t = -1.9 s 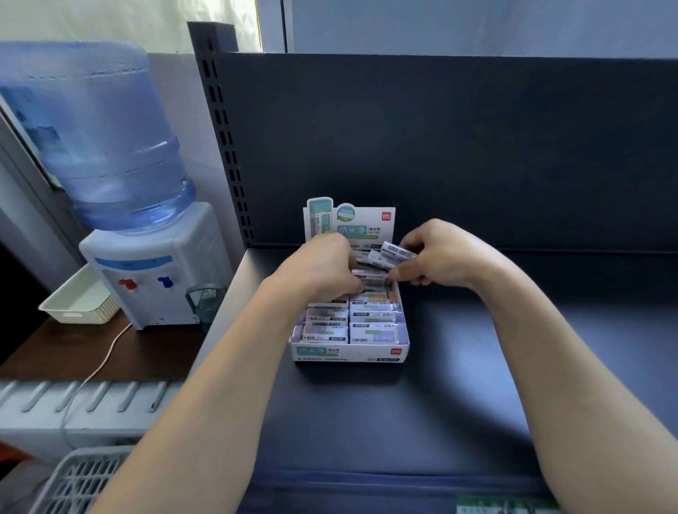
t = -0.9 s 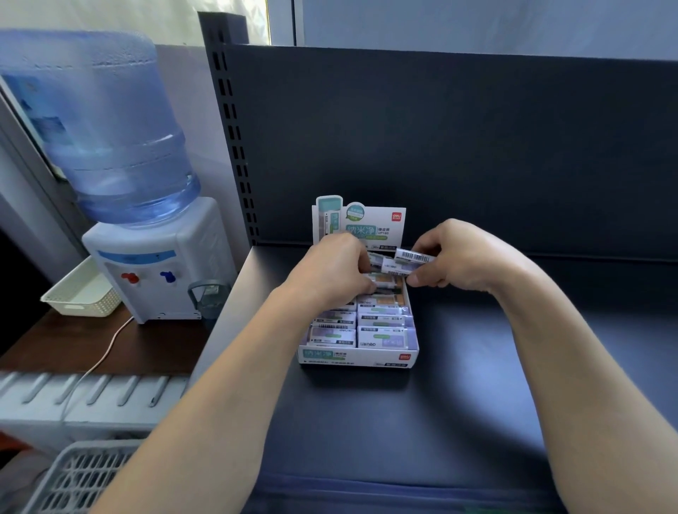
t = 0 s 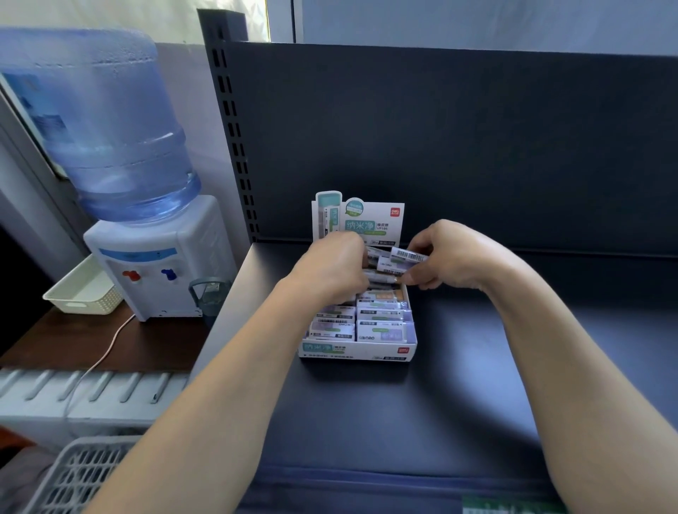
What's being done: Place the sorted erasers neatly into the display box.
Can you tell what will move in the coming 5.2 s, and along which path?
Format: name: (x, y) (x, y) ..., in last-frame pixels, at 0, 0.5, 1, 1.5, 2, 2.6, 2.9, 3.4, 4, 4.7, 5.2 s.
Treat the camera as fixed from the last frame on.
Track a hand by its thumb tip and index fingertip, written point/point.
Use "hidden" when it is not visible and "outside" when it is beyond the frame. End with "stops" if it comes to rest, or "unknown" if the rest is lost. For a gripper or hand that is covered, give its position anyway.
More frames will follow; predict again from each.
bunch of white and purple erasers: (400, 261) (407, 245) (407, 243) (391, 253) (388, 254) (389, 255) (393, 252) (390, 253) (390, 252) (398, 246) (401, 239)
left hand: (354, 274)/(358, 270) (363, 246)/(365, 232) (368, 263)/(366, 244) (364, 274)/(371, 245) (353, 276)/(359, 251) (358, 278)/(356, 258) (358, 264)/(362, 250) (348, 250)/(363, 249) (351, 256)/(345, 248) (354, 256)/(360, 248) (363, 263)/(362, 254)
right hand: (403, 282)/(404, 272) (405, 264)/(410, 257) (405, 261)/(409, 255) (392, 275)/(394, 265) (392, 276)/(397, 261) (390, 277)/(395, 263) (389, 270)/(397, 262) (381, 269)/(381, 264) (382, 272)/(383, 262) (393, 263)/(393, 256) (397, 256)/(396, 250)

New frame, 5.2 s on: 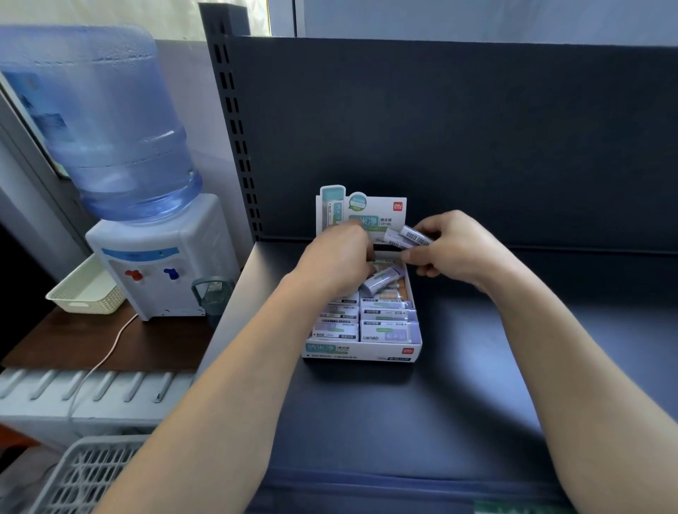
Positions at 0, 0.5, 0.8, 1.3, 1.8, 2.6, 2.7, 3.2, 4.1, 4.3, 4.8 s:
bunch of white and purple erasers: (407, 237) (408, 237) (405, 239) (399, 246) (395, 248) (403, 246) stops
left hand: (368, 262)/(367, 252) (370, 251)/(375, 253) (360, 248)/(380, 248) (359, 252)/(375, 253) (360, 262)/(373, 255) (370, 260)/(373, 262) (371, 255)/(378, 251) (375, 253)/(375, 239) (356, 260)/(356, 262) (359, 261)/(356, 260) (366, 267)/(357, 267)
right hand: (402, 254)/(401, 248) (402, 254)/(402, 247) (401, 256)/(399, 248) (395, 264)/(396, 257) (390, 268)/(392, 258) (399, 269)/(398, 259) (399, 262)/(399, 255) (394, 266)/(394, 264) (399, 261)/(397, 254) (399, 262)/(396, 254) (401, 261)/(402, 256)

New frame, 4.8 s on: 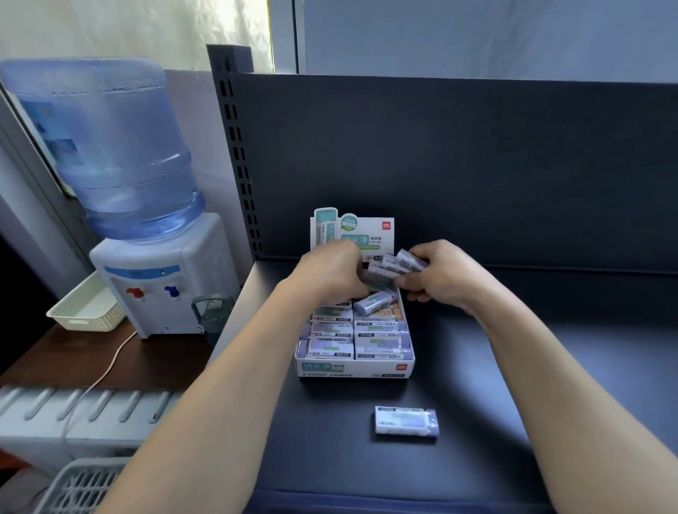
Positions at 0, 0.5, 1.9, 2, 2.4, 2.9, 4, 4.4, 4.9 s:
bunch of white and purple erasers: (397, 265) (398, 263) (402, 260) (403, 260) (406, 256) (401, 258) (394, 259) (379, 263) (381, 265)
left hand: (362, 286)/(353, 286) (368, 283)/(367, 280) (362, 285)/(356, 282) (370, 288)/(362, 282) (363, 284)/(361, 280) (360, 276)/(365, 276) (336, 266)/(357, 269) (352, 261)/(362, 260) (359, 274)/(367, 272)
right hand: (397, 281)/(397, 276) (398, 277)/(399, 272) (401, 277)/(403, 271) (403, 275)/(404, 270) (406, 272)/(409, 267) (402, 273)/(403, 268) (396, 275)/(394, 270) (377, 280)/(376, 273) (390, 276)/(386, 270)

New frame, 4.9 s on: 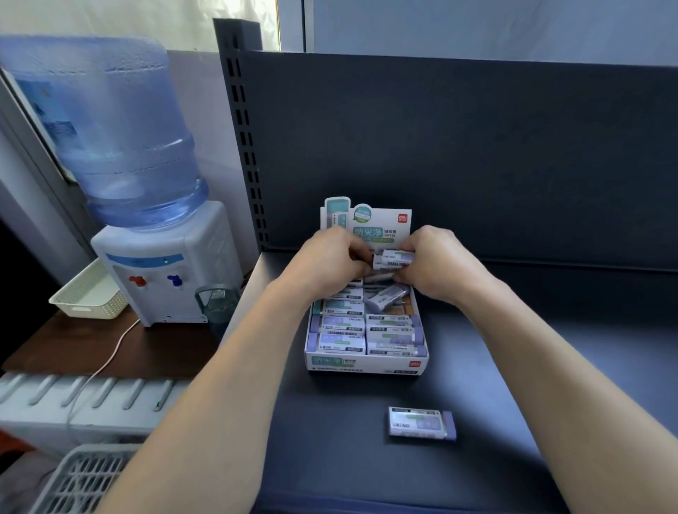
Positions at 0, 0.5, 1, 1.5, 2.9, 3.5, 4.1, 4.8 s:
bunch of white and purple erasers: (393, 259) (414, 247) (422, 248) (420, 249) (405, 255) (379, 278) hidden hidden
purple eraser in white sleeve: (386, 297) (393, 292) (393, 280) (392, 285) hidden hidden hidden hidden
left hand: (370, 267)/(378, 265) (409, 305)/(384, 297) (390, 282)/(386, 279) (383, 279)/(390, 276) (380, 268)/(380, 260) (364, 250)/(372, 250) (387, 286)/(389, 288) (425, 424)/(418, 414)
right hand: (402, 270)/(397, 264) (406, 265)/(406, 262) (423, 259)/(408, 250) (421, 257)/(408, 252) (413, 250)/(411, 248) (386, 286)/(386, 273) (412, 269)/(402, 264) (406, 260)/(404, 265)

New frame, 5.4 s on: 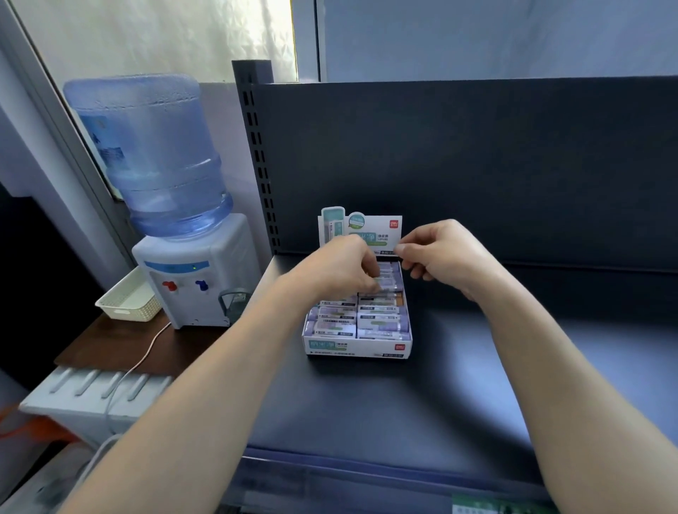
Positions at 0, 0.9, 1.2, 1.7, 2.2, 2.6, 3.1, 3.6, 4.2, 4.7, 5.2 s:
purple eraser in white sleeve: hidden hidden hidden hidden hidden hidden hidden hidden (382, 318) (386, 309) (399, 272)
left hand: (383, 284)/(380, 275) (381, 305)/(380, 305) (381, 306)/(379, 305) (371, 301)/(380, 302) (375, 302)/(381, 304) (373, 305)/(377, 309) (375, 290)/(375, 290) (394, 329)/(386, 322) (385, 306)/(384, 308) (366, 310)/(365, 309) (377, 303)/(370, 309)
right hand: (399, 245)/(395, 252) (389, 280)/(389, 279) (387, 304)/(394, 291) (389, 302)/(396, 289) (391, 297)/(397, 293) (393, 292)/(397, 291) (390, 292)/(393, 288) (386, 300)/(390, 299) (381, 301)/(389, 304) (394, 314)/(399, 309) (408, 273)/(411, 270)

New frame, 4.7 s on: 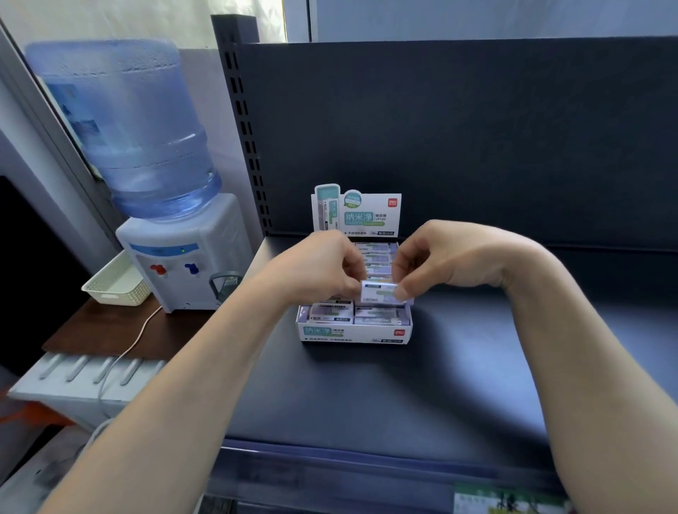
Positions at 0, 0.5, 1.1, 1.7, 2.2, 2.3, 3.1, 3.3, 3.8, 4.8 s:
purple eraser in white sleeve: (385, 293) (398, 254) (398, 254) (396, 254) (395, 256) (394, 256) (395, 255) (397, 253) (398, 254) (398, 241)
left hand: (364, 294)/(362, 292) (375, 287)/(367, 292) (376, 293)/(369, 291) (373, 295)/(370, 298) (377, 305)/(365, 302) (377, 305)/(368, 305) (370, 290)/(375, 292) (370, 284)/(375, 284) (367, 291)/(373, 293) (366, 275)/(376, 274)
right hand: (393, 298)/(399, 293) (408, 254)/(411, 251) (406, 254)/(409, 251) (405, 255)/(408, 252) (404, 256)/(407, 252) (404, 256)/(407, 252) (404, 255)/(404, 249) (407, 253)/(406, 250) (408, 253)/(406, 250) (410, 240)/(403, 235)

